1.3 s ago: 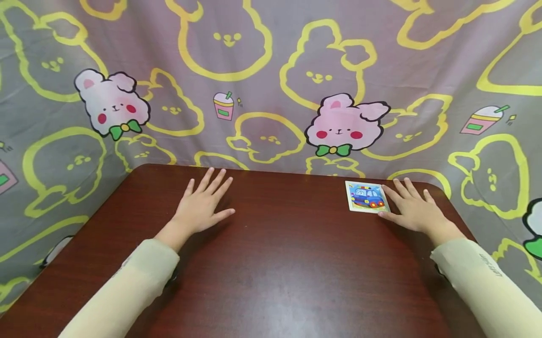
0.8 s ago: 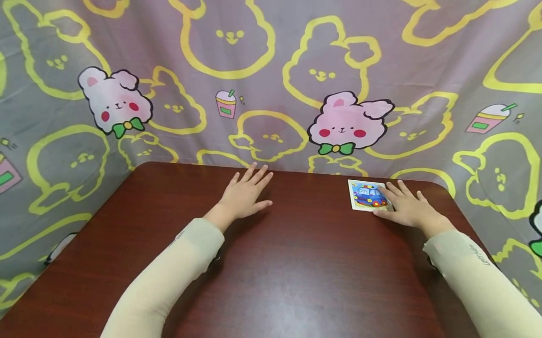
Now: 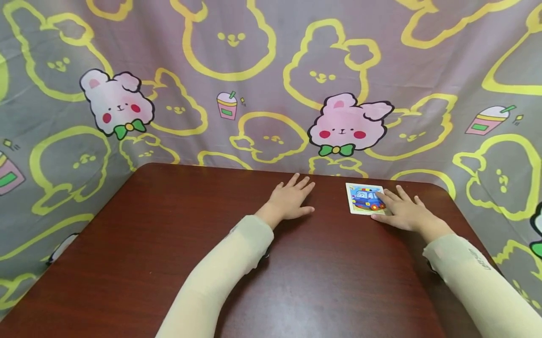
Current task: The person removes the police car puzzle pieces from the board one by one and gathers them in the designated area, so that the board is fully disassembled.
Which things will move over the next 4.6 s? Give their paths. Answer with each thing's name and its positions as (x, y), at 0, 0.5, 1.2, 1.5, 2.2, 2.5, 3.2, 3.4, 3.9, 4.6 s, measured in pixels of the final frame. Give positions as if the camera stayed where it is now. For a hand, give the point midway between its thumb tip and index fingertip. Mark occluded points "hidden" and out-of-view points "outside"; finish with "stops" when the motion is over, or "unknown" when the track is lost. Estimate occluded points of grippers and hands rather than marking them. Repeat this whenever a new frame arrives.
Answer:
police car puzzle board: (368, 199) (360, 206) (348, 216) (344, 218) (328, 227) (318, 233) (293, 248) (286, 252) (281, 255) (280, 255)
right hand: (374, 205) (367, 211) (355, 221) (352, 224) (340, 233) (333, 239) (308, 257) (302, 260) (297, 254) (274, 241)

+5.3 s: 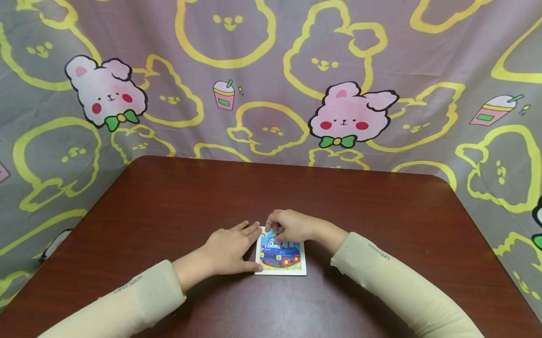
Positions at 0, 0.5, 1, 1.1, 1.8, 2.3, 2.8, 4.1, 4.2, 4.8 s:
blue corner puzzle piece with yellow spot: (266, 236) (266, 236) (266, 236) (266, 236) (266, 236) (266, 234) (265, 235) (297, 223) (301, 222) (327, 228)
right hand: (270, 238) (272, 237) (271, 237) (271, 237) (274, 237) (270, 235) (266, 233) (296, 218) (302, 217) (329, 225)

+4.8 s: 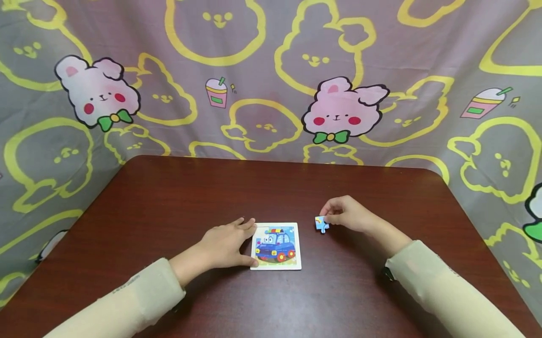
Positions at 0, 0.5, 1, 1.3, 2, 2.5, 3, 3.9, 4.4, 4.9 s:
puzzle piece with siren lights: (276, 231) (276, 231) (276, 231) (276, 231) (276, 231) (274, 229) (274, 229) (273, 230) (284, 227) (300, 228)
right hand: (323, 220) (330, 221) (302, 220) (280, 226) (269, 238) (269, 237) (268, 235) (271, 230) (283, 228) (298, 227)

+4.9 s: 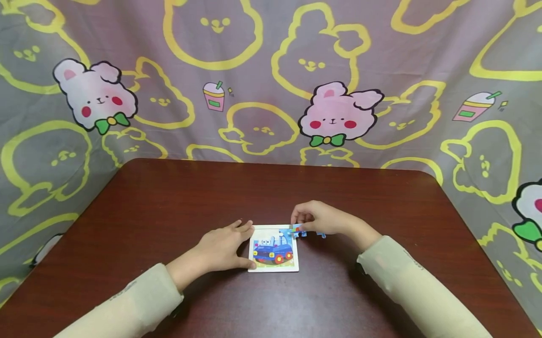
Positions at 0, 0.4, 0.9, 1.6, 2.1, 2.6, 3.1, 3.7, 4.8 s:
puzzle piece with siren lights: (297, 229) (311, 229) (329, 227) (340, 227) stops
right hand: (295, 229) (309, 228) (327, 225) (337, 226) (342, 222) (323, 221) (289, 230) (282, 241) (282, 241)

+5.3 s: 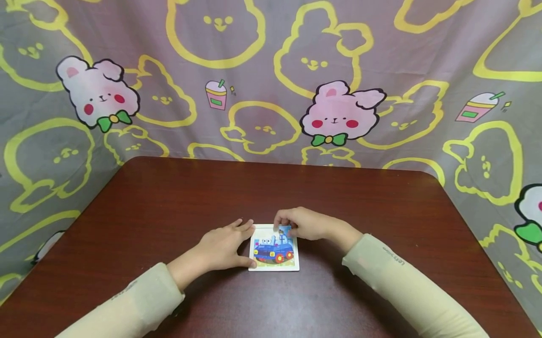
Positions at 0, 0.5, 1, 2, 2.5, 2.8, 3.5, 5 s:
light blue corner puzzle piece: (285, 232) (286, 230) (295, 227) (330, 228) (349, 229) (358, 230) (363, 231) hidden
right hand: (280, 232) (281, 230) (290, 225) (326, 226) (345, 227) (353, 227) (358, 227) (292, 225)

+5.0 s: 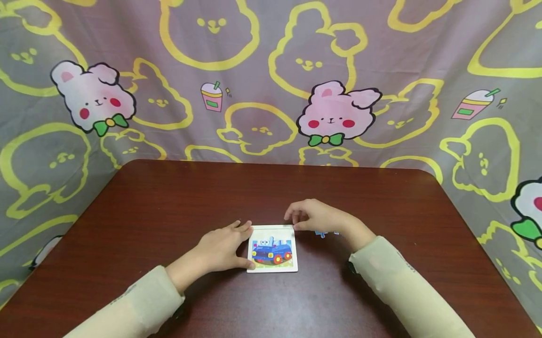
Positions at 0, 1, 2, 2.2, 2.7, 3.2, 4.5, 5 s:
puzzle piece with blue car hood: (258, 247) (258, 247) (259, 246) (259, 246) (260, 246) (259, 245) (269, 245) (287, 243)
right hand: (290, 226) (265, 242) (266, 246) (266, 246) (266, 245) (263, 243) (272, 241) (290, 239)

